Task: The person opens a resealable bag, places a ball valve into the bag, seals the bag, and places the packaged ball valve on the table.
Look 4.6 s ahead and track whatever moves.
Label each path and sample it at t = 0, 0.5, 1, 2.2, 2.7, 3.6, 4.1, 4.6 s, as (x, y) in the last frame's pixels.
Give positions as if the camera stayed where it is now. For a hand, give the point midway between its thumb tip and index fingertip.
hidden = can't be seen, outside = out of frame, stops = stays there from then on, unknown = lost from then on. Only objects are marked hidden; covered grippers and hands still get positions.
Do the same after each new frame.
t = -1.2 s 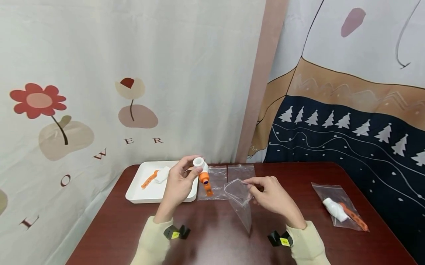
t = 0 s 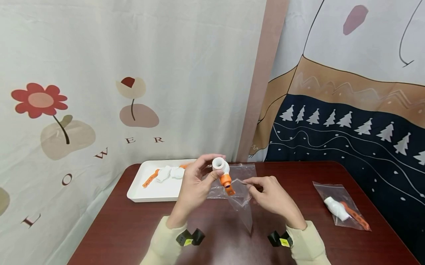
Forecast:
white ball valve with orange handle: (223, 172) (232, 179) (237, 186) (238, 195) (240, 198) (240, 202) (235, 196) (232, 191)
clear resealable bag: (241, 203) (242, 204) (243, 205) (246, 205) (246, 205) (242, 206) (239, 197) (236, 192)
left hand: (218, 165) (228, 173) (233, 179) (233, 191) (231, 195) (232, 186) (227, 179) (221, 175)
right hand: (239, 186) (239, 187) (238, 188) (239, 188) (238, 187) (235, 189) (239, 189) (236, 199)

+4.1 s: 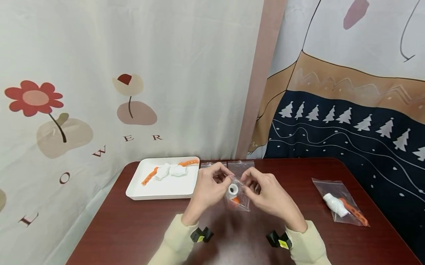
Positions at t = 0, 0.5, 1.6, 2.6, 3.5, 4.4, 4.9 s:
white ball valve with orange handle: (234, 194) (231, 189) (235, 204) (238, 199) (236, 196) (231, 195) (236, 202)
left hand: (225, 177) (220, 173) (217, 189) (220, 188) (221, 176) (223, 178) (233, 183)
right hand: (238, 187) (235, 197) (243, 191) (248, 180) (250, 176) (248, 177) (238, 187)

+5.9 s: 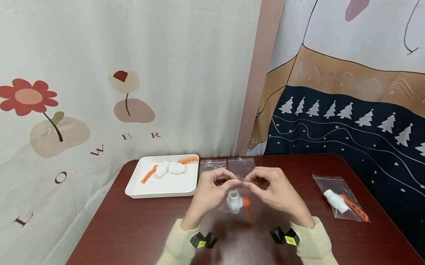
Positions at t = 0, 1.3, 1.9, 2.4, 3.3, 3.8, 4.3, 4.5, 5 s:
white ball valve with orange handle: (238, 202) (239, 205) (237, 202) (234, 200) (232, 198) (230, 197) (230, 197) (231, 198) (239, 204)
clear resealable bag: (240, 199) (241, 201) (239, 198) (237, 195) (236, 193) (235, 192) (234, 192) (235, 193) (241, 200)
left hand: (234, 182) (236, 182) (232, 181) (230, 179) (225, 176) (223, 175) (224, 175) (228, 176) (238, 181)
right hand: (238, 186) (239, 185) (241, 183) (244, 181) (250, 179) (254, 179) (253, 181) (245, 184) (237, 186)

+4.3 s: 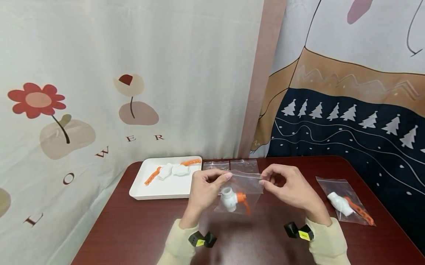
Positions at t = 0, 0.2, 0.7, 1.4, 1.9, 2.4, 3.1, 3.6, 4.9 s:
white ball valve with orange handle: (233, 199) (234, 199) (241, 205) (240, 205) (237, 204) (234, 201) (229, 198) (230, 198) (245, 194)
clear resealable bag: (237, 194) (238, 195) (243, 201) (242, 201) (240, 199) (238, 196) (234, 192) (235, 193) (248, 187)
left hand: (227, 176) (230, 177) (241, 183) (239, 182) (236, 181) (231, 177) (223, 173) (223, 173) (223, 168)
right hand: (256, 182) (248, 185) (240, 187) (240, 187) (244, 186) (249, 185) (255, 183) (254, 182) (244, 182)

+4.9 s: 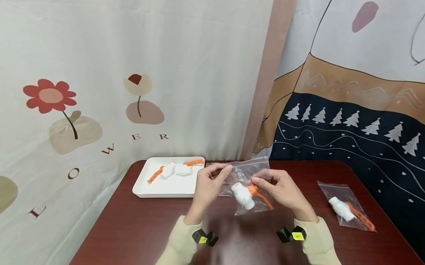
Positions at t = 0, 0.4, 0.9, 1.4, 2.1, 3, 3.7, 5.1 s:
white ball valve with orange handle: (247, 194) (257, 193) (274, 191) (291, 195) (309, 206) (311, 211) (313, 209) (313, 209)
clear resealable bag: (251, 187) (258, 185) (277, 184) (293, 188) (312, 201) (313, 205) stops
left hand: (226, 168) (222, 169) (204, 178) (191, 189) stops
right hand: (247, 182) (255, 178) (273, 175) (290, 181) (306, 193) (310, 197) (316, 190) (256, 184)

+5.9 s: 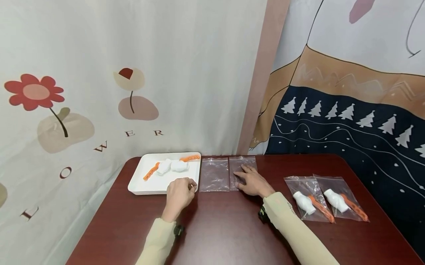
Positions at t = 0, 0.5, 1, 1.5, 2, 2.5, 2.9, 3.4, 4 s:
clear resealable bag: (244, 174) (246, 178) (247, 181) (248, 181) (248, 181) (248, 180) (251, 180) stops
right hand: (230, 179) (233, 185) (237, 181) (249, 165) (248, 170) (249, 169) (254, 170) (254, 166) (254, 162)

